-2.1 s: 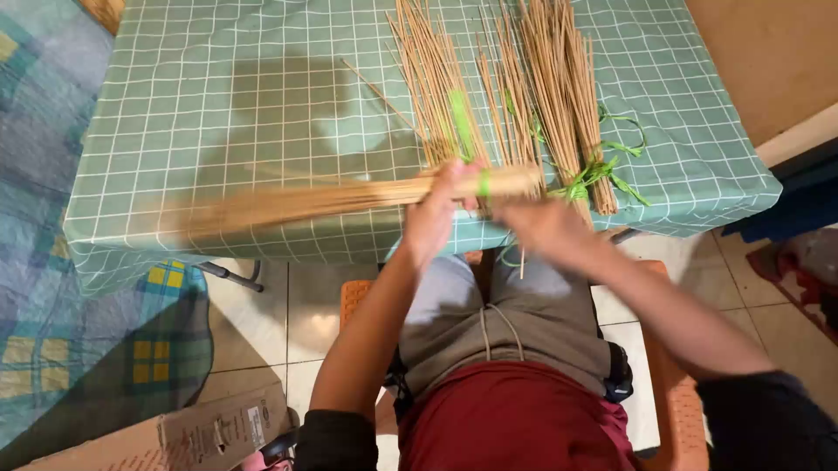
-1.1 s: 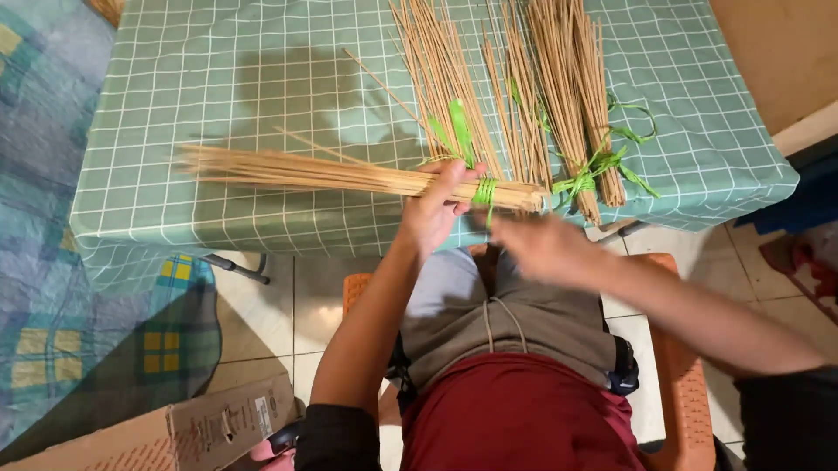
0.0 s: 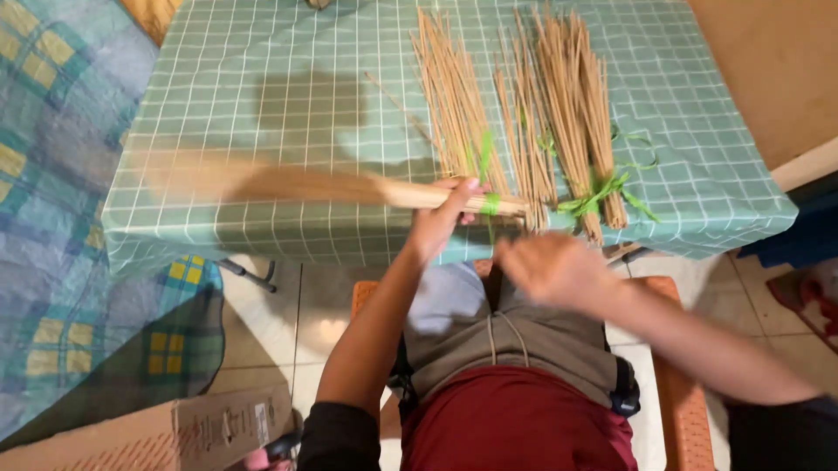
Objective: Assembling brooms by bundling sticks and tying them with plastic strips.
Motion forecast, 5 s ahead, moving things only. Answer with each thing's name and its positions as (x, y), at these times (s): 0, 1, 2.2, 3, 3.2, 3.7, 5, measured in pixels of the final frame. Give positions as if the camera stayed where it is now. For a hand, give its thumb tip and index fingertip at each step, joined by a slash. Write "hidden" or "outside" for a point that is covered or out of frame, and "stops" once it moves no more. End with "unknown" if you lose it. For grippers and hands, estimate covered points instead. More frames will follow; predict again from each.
thick bundle of broom sticks: (340, 187) (344, 189) (356, 172) (331, 200) (326, 201) (332, 206) (333, 209)
green plastic strip: (490, 203) (473, 195) (505, 229) (486, 195) (487, 197) (488, 187) (487, 211)
left hand: (476, 179)/(481, 187) (453, 165)/(458, 183) (488, 203)/(494, 216) (475, 179)/(474, 173) (481, 182)/(480, 172) (474, 185)/(470, 177) (477, 188)/(478, 187)
right hand: (513, 253)/(509, 250) (496, 230)/(488, 233) (531, 205)/(517, 207) (501, 199)/(499, 200) (504, 193)/(497, 193) (490, 195)/(497, 190) (490, 206)/(485, 194)

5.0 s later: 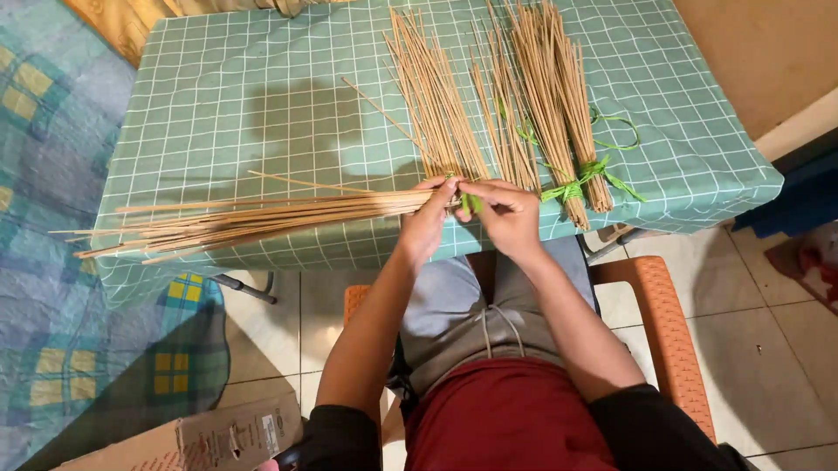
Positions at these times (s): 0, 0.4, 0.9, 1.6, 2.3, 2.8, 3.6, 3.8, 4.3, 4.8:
thick bundle of broom sticks: (314, 212) (313, 211) (308, 201) (300, 180) (313, 175) (308, 177) (304, 174) (296, 183) (287, 195) (280, 181)
right hand: (471, 196)/(464, 184) (463, 199)/(461, 192) (473, 187)/(470, 199) (477, 202)/(463, 201) (464, 197)/(493, 174) (466, 207)/(459, 207) (465, 196)/(456, 195) (468, 188)/(461, 176) (473, 190)/(469, 175) (476, 191)/(474, 161)

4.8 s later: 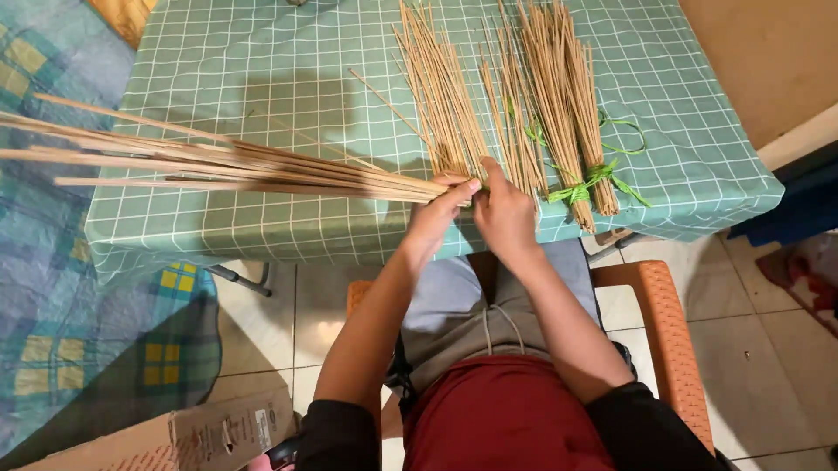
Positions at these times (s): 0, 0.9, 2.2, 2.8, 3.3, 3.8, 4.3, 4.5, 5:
thick bundle of broom sticks: (288, 173) (290, 190) (335, 110) (526, 56) (574, 97) (580, 115) (585, 95) stops
green plastic strip: (471, 196) (487, 195) (474, 213) (576, 181) (580, 200) (601, 192) (625, 183) stops
thin bunch of broom sticks: (515, 115) (515, 115) (515, 115) (515, 115) (515, 115) (515, 115) (515, 115) (515, 115) (522, 96)
left hand: (483, 182)/(477, 186) (477, 187)/(477, 191) (466, 195)/(464, 193) (466, 175)/(462, 150) (416, 186)/(414, 173) (379, 199)/(387, 193) (406, 176)/(414, 175) (407, 164)/(413, 160) (411, 163)/(417, 159)
right hand: (486, 191)/(485, 160) (483, 190)/(493, 189) (486, 221)/(499, 175) (547, 188)/(562, 131) (596, 186)/(612, 162) (563, 207)/(566, 182) (533, 175)/(542, 155) (520, 182)/(539, 149) (524, 157)/(532, 133)

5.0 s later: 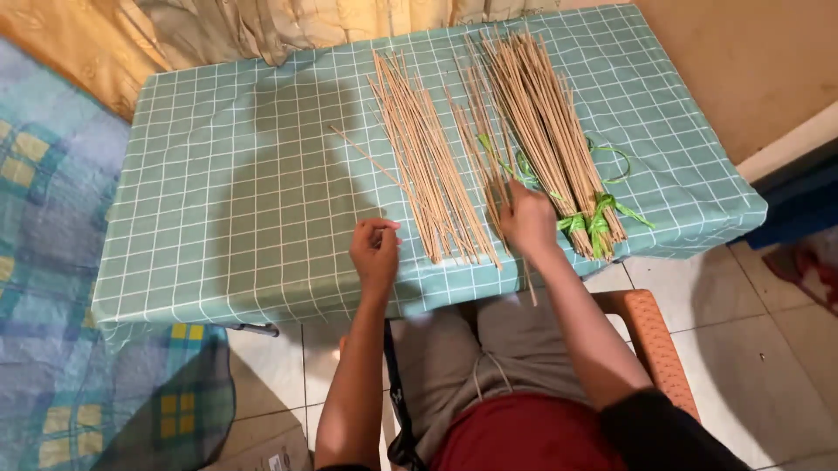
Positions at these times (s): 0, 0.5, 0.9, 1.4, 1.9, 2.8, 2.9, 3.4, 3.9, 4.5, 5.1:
thin bunch of broom sticks: (491, 157) (493, 174) (390, 210) (360, 232) (397, 233) (371, 219) (377, 214) (365, 206) (383, 185) (390, 186) (393, 185)
left hand: (389, 230)/(394, 227) (404, 235)/(413, 224) (421, 224)/(428, 224) (369, 214)/(377, 216) (415, 224)/(422, 224) (403, 225)/(414, 223) (416, 229)/(424, 225) (405, 225)/(412, 219) (400, 222)/(420, 212) (408, 222)/(423, 213) (409, 221)/(425, 214)
right hand: (502, 208)/(507, 184) (497, 212)/(499, 193) (433, 260)/(431, 237) (487, 254)/(493, 284) (513, 258)/(506, 275) (486, 272)/(477, 270) (481, 274)/(468, 280) (477, 280)/(468, 271) (508, 253)/(510, 246) (525, 250)/(526, 222) (517, 245)/(524, 227)

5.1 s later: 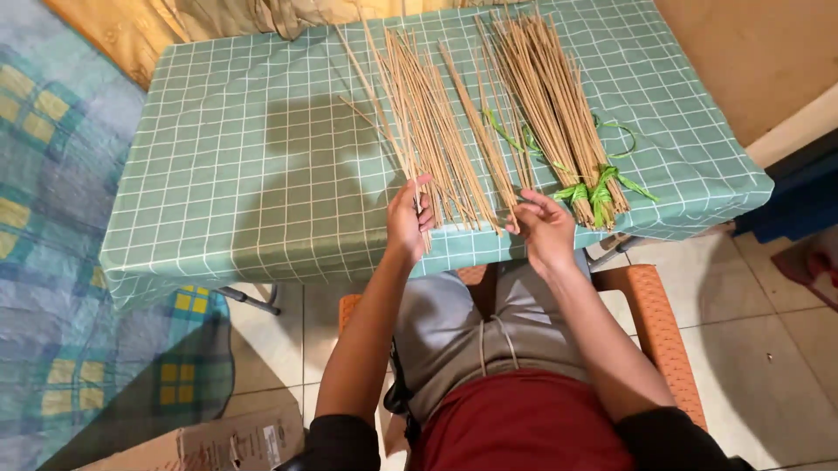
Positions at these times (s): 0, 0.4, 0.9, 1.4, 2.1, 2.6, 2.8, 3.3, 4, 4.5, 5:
thin bunch of broom sticks: (397, 137) (397, 135) (396, 134) (394, 156) (387, 136) (373, 126) (378, 128) (377, 132) (384, 141) (382, 144) (375, 145)
long green plastic strip: (498, 124) (498, 124) (498, 124) (498, 124) (498, 124) (498, 124) (498, 124) (523, 119) (455, 182) (432, 192) (450, 198)
left hand: (411, 182)/(428, 177) (412, 182)/(430, 177) (413, 183)/(428, 179) (422, 185)/(431, 191) (405, 182)/(430, 199) (390, 175)/(416, 185) (391, 176)/(418, 187) (391, 177)/(419, 188) (409, 169)/(426, 181) (409, 174)/(422, 194) (402, 175)/(419, 190)
right hand: (517, 210)/(525, 192) (503, 209)/(511, 200) (503, 213)/(504, 202) (457, 249)/(457, 234) (446, 258)/(449, 246) (519, 173)/(533, 162) (524, 176)/(527, 165) (519, 175)/(519, 154) (444, 231)/(434, 203) (446, 207)/(445, 188) (492, 182)/(490, 185)

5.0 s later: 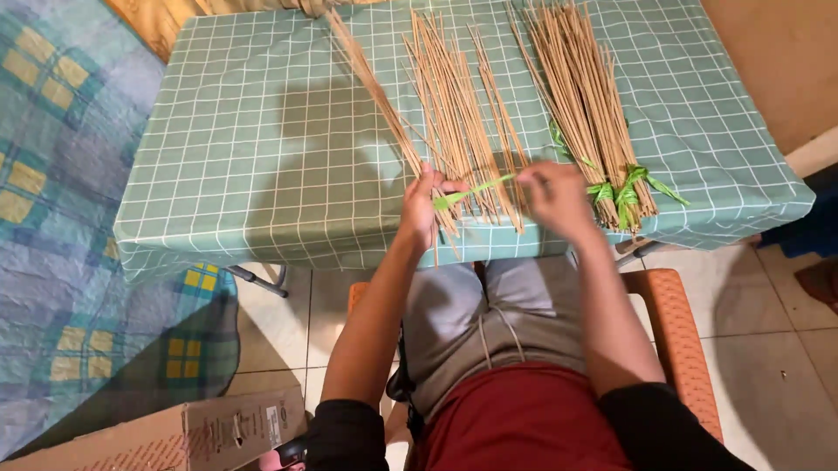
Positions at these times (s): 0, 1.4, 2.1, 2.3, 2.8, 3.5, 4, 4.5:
long green plastic strip: (471, 191) (481, 177) (493, 114) (618, 89) (645, 108) stops
right hand: (517, 176)/(514, 180) (517, 192)/(521, 186) (582, 132)/(573, 120) (653, 96)/(706, 84) (510, 188)/(525, 181) (562, 163)/(563, 150) (506, 192)/(502, 165) (457, 215)/(447, 185)

